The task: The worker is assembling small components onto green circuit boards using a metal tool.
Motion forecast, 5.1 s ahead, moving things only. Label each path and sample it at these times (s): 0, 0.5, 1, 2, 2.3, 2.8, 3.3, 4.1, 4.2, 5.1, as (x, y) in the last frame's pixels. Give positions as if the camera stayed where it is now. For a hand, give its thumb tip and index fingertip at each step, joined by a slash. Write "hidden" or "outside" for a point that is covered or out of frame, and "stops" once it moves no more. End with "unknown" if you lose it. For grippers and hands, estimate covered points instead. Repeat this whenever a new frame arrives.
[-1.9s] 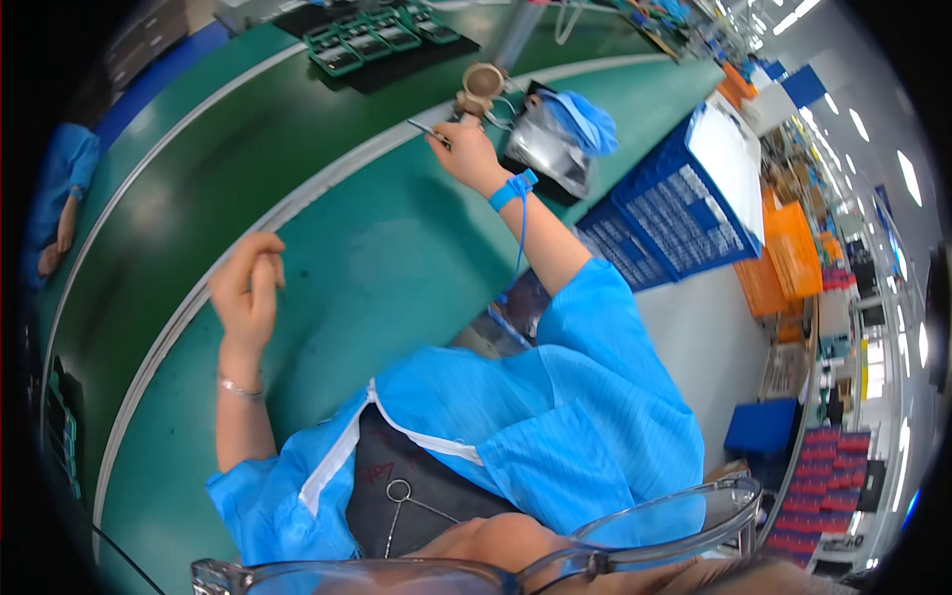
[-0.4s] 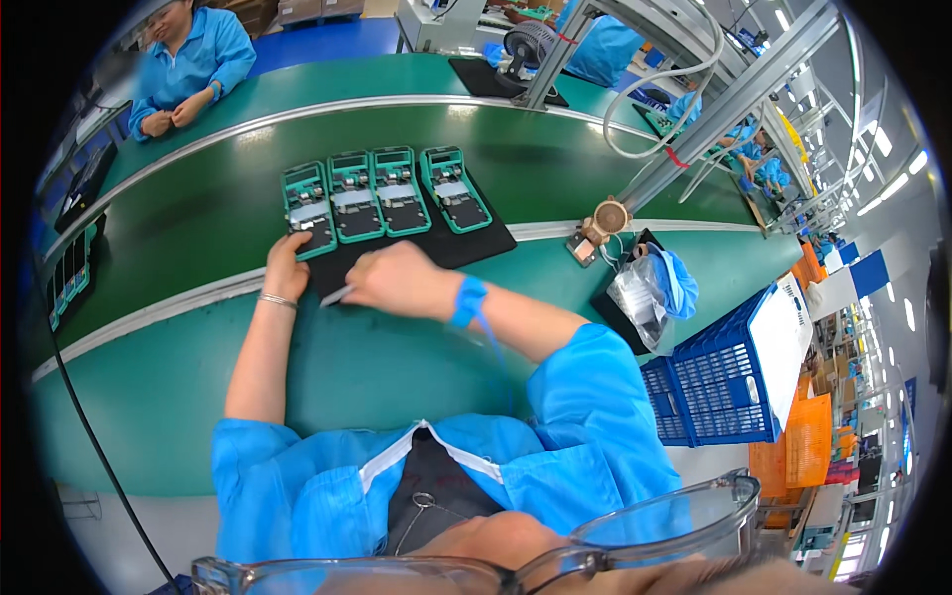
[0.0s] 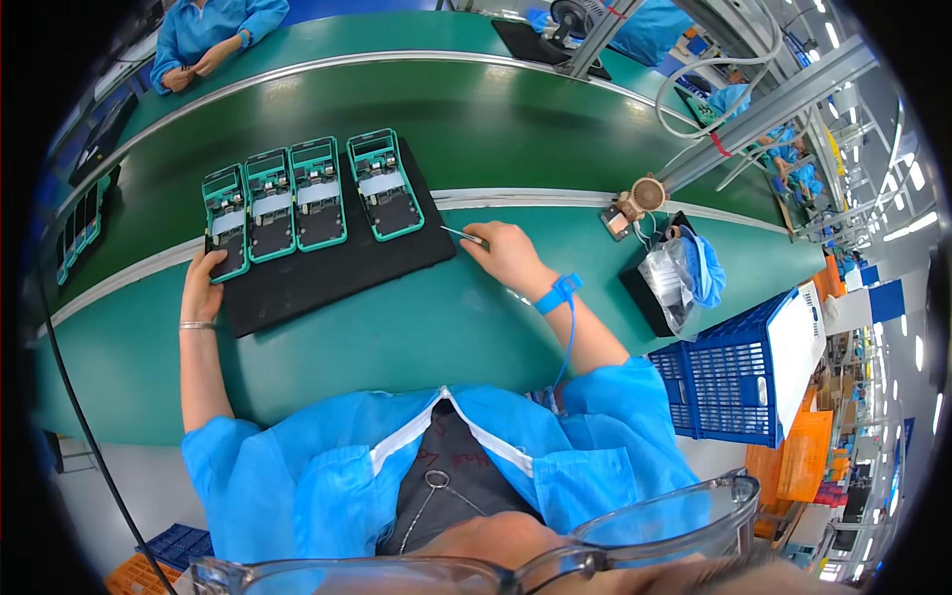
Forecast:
black tray with four green circuit board housings: (330, 231) (323, 267) (343, 273) stops
metal tweezers: (464, 235) (436, 292) (474, 302) (502, 266) (504, 272) (436, 230) (406, 228) (476, 223) (490, 249) (457, 234)
left hand: (220, 252)/(223, 240) (224, 264)/(211, 246) (242, 242)/(230, 229) (458, 323)/(478, 279) (457, 324)/(478, 279) (414, 269)/(415, 234) (394, 258)/(393, 230) (389, 261)/(396, 234) (402, 271)/(412, 238) (402, 281)/(430, 258)
right hand: (462, 244)/(466, 237) (440, 300)/(449, 268) (474, 314)/(478, 294) (501, 277)/(497, 257) (499, 280)/(493, 259) (450, 252)/(436, 233) (428, 254)/(406, 231) (480, 244)/(468, 226) (498, 261)/(488, 244) (463, 250)/(450, 230)

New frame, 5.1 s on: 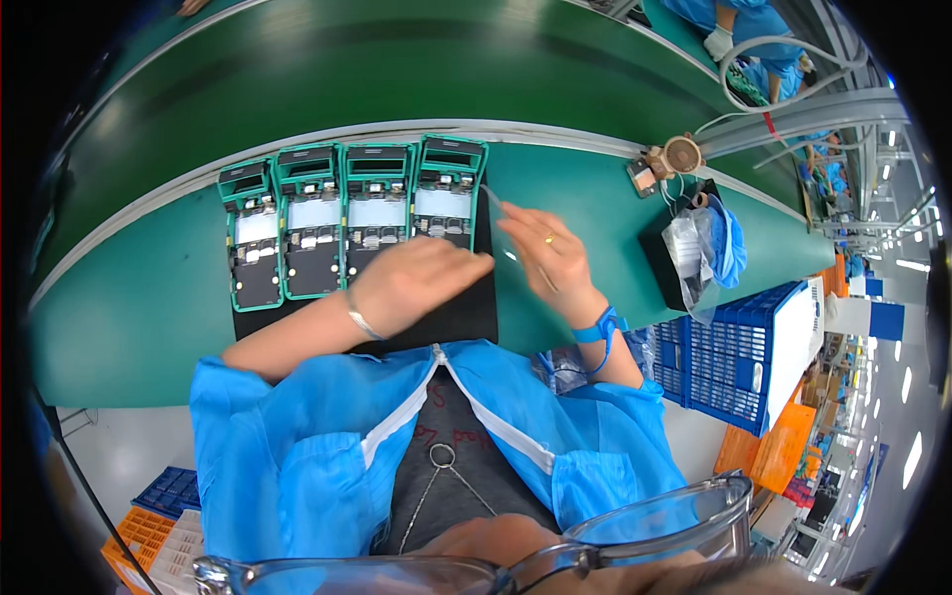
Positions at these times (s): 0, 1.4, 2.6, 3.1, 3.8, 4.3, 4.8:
metal tweezers: (510, 225) (391, 224) (461, 233) (320, 232) (324, 236) (551, 252) (541, 247)
left hand: (447, 283)/(483, 262) (357, 254)/(364, 228) (401, 278)/(407, 256) (308, 260)/(305, 237) (314, 261)/(311, 240) (439, 312)/(461, 278) (497, 331)/(520, 298)
right hand: (515, 241)/(504, 222) (423, 259)/(398, 238) (480, 263)/(465, 246) (348, 262)/(322, 245) (355, 264)/(330, 247) (556, 269)/(553, 254) (546, 266)/(541, 252)

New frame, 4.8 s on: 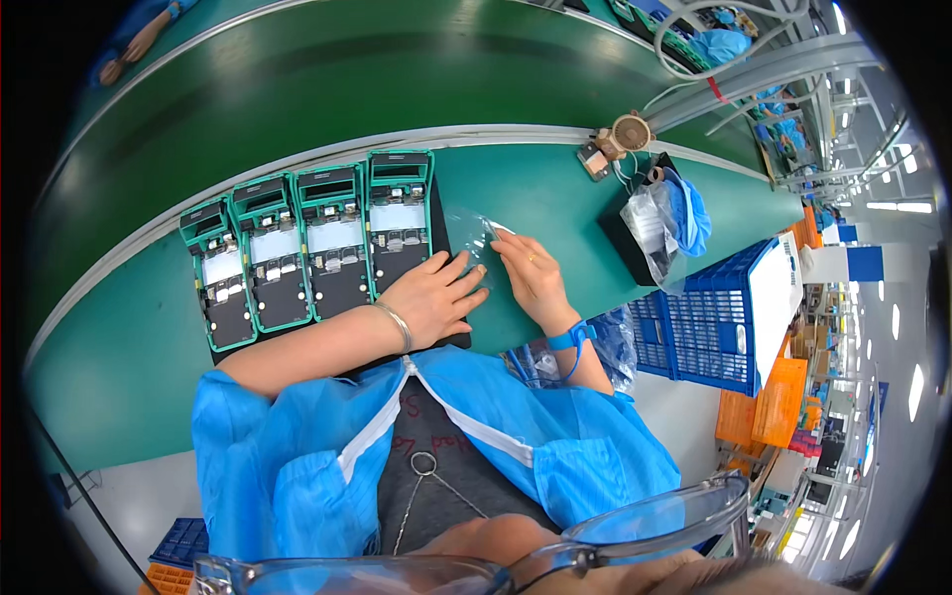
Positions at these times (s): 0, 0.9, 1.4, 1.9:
metal tweezers: (498, 238) (225, 273) (225, 274) (400, 184)
left hand: (467, 328)/(484, 292) (222, 301)/(216, 284) stops
right hand: (506, 256)/(499, 242) (262, 299)/(231, 286) (256, 300)/(231, 286) (418, 208)/(398, 194)

